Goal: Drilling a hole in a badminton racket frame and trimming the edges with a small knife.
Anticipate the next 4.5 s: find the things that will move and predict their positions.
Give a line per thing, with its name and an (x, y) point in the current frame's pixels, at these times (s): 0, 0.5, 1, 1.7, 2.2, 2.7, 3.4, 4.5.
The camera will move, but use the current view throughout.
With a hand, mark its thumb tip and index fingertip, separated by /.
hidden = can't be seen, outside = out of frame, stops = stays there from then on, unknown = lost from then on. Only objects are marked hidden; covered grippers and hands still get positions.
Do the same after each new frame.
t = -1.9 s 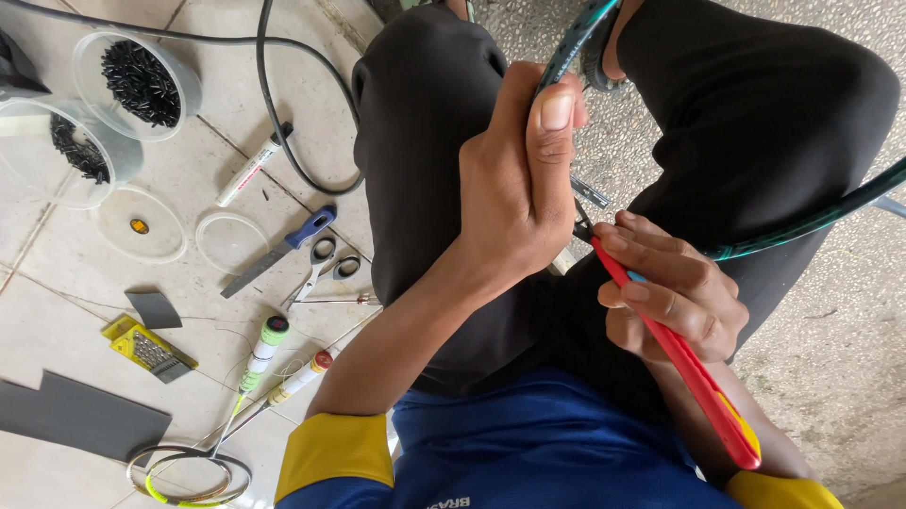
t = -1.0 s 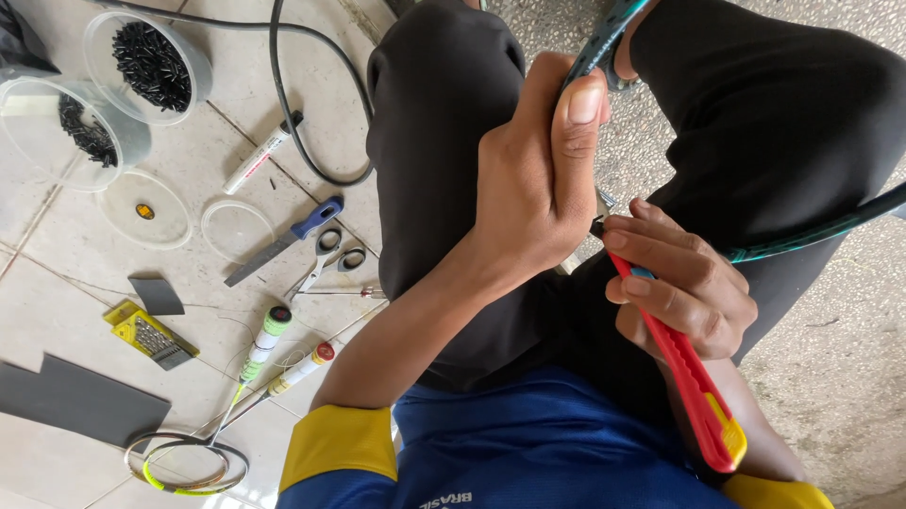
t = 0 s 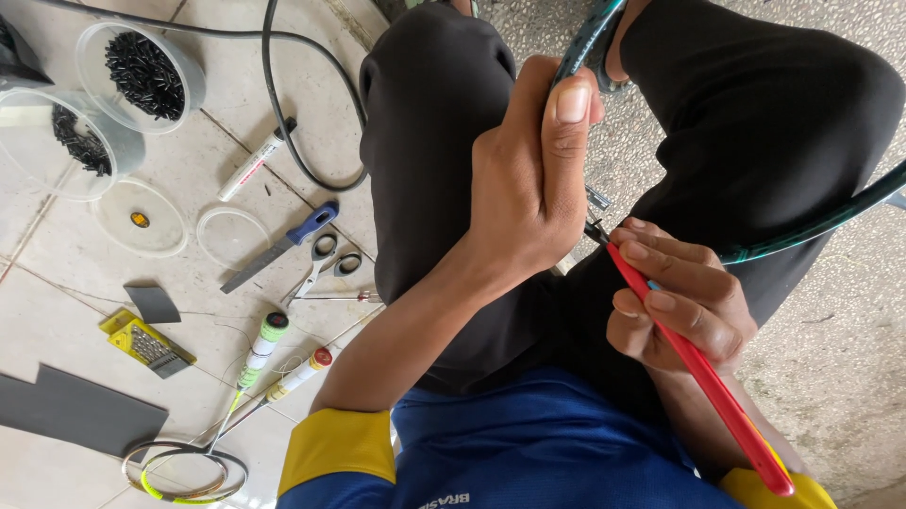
teal badminton racket with yellow grip: (757, 250) (753, 250) (749, 251) (773, 247) (809, 265) (885, 276) (852, 278) outside
red utility knife: (689, 353) (683, 354) (685, 356) (707, 347) (904, 300) (737, 310) (641, 322) (663, 240)
left hand: (577, 99)/(592, 115) (571, 101)/(587, 116) (572, 103)/(587, 124) (581, 103)/(598, 125) (584, 109)/(603, 134) (589, 220)/(571, 250) (600, 388)/(606, 380) (496, 225)/(555, 226)
right hand: (627, 300)/(658, 298) (622, 303)/(649, 297) (624, 304)/(652, 300) (661, 294)/(694, 300) outside/(856, 343) (729, 346)/(735, 310) (645, 340)/(630, 317) (652, 252)/(683, 214)

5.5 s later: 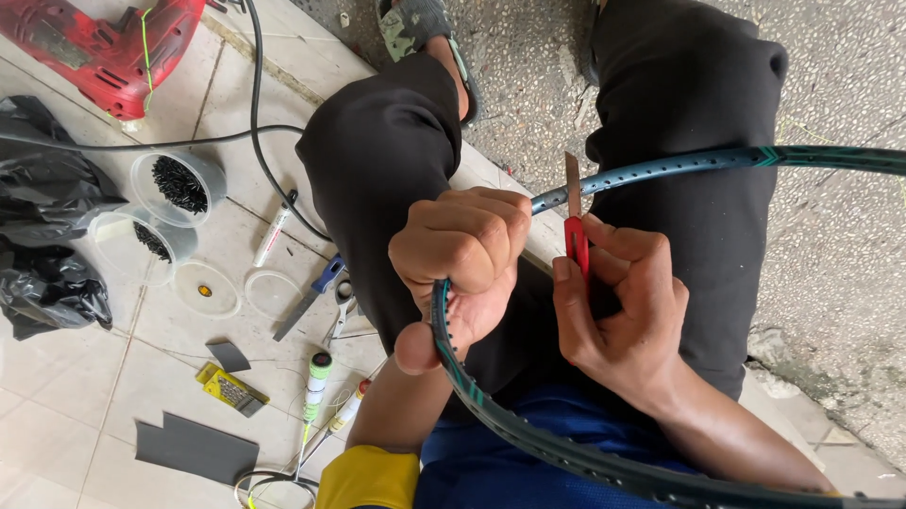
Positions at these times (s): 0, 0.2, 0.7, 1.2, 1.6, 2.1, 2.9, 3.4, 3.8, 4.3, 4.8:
teal badminton racket with yellow grip: (793, 156) (787, 158) (780, 159) (777, 159) (772, 160) (771, 162) (767, 163) (761, 162) (765, 167) (760, 172) (773, 172)
red utility knife: (576, 247) (585, 249) (576, 249) (578, 250) (578, 251) (578, 253) (576, 259) (609, 254) (573, 280) (574, 292) (581, 285)
left hand: (399, 369)/(468, 298) (406, 371)/(473, 298) (408, 380)/(474, 304) (416, 387)/(474, 310) (414, 395)/(476, 311) (414, 394)/(476, 311) (418, 396)/(476, 311) (412, 373)/(473, 302) (405, 375)/(472, 296) (392, 366)/(466, 293) (385, 350)/(461, 290)
right hand: (568, 260)/(584, 225) (566, 257)/(584, 223) (565, 264)/(583, 228) (565, 263)/(585, 224) (562, 263)/(587, 224) (564, 263)/(587, 227) (551, 265)/(580, 222) (580, 256)/(622, 232) (552, 279)/(566, 258) (554, 288)/(566, 271) (558, 283)/(580, 266)

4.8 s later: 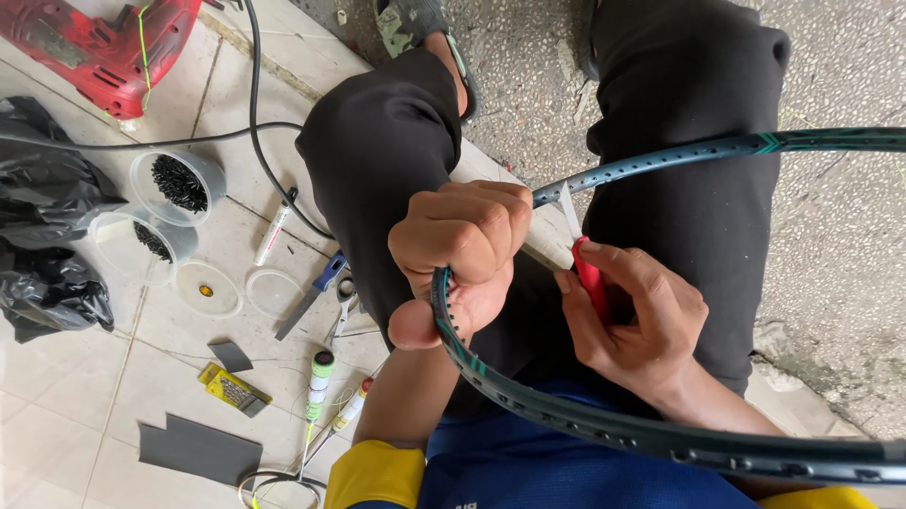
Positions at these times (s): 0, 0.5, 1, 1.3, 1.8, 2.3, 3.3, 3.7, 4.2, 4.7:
teal badminton racket with yellow grip: (793, 140) (776, 148) (786, 261) (504, 485) (168, 382) (251, 299) (288, 315) (246, 370) (216, 429) (236, 368)
red utility knife: (589, 271) (697, 289) (712, 293) (625, 425) (355, 388) (359, 367) stops
left hand: (397, 331)/(469, 275) (341, 129)/(423, 183) (346, 223)/(422, 271) (217, 444)/(300, 434) (198, 502)/(246, 480) (217, 422)/(255, 421) (274, 430)/(285, 423) (232, 487)/(237, 469) outside (258, 489)/(232, 459)
right hand: (566, 270)/(588, 252) (722, 314)/(703, 257) (700, 320)/(751, 269) (621, 477)/(603, 404) (366, 389)/(347, 380) (352, 364)/(341, 352) (294, 305)/(295, 304) (298, 286)/(252, 282) (284, 289)/(263, 285) (256, 292)/(248, 298)

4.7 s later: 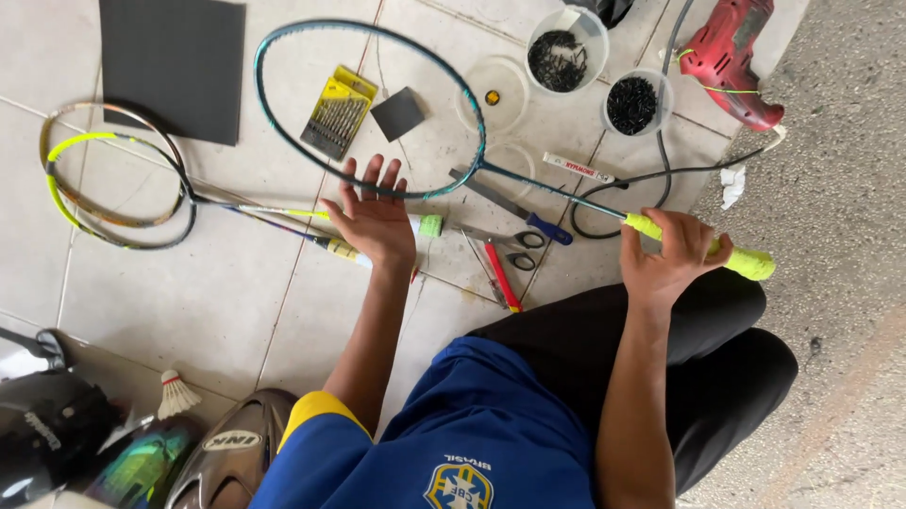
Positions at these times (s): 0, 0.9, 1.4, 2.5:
teal badminton racket with yellow grip: (488, 165) (531, 180) (525, 168) (547, 172)
left hand: (321, 203)/(351, 164) (411, 120)/(409, 106) (443, 132)/(440, 122) outside
right hand: (635, 214)/(640, 213) (668, 229)/(675, 227) (642, 224)/(661, 210) (699, 201)/(722, 186)

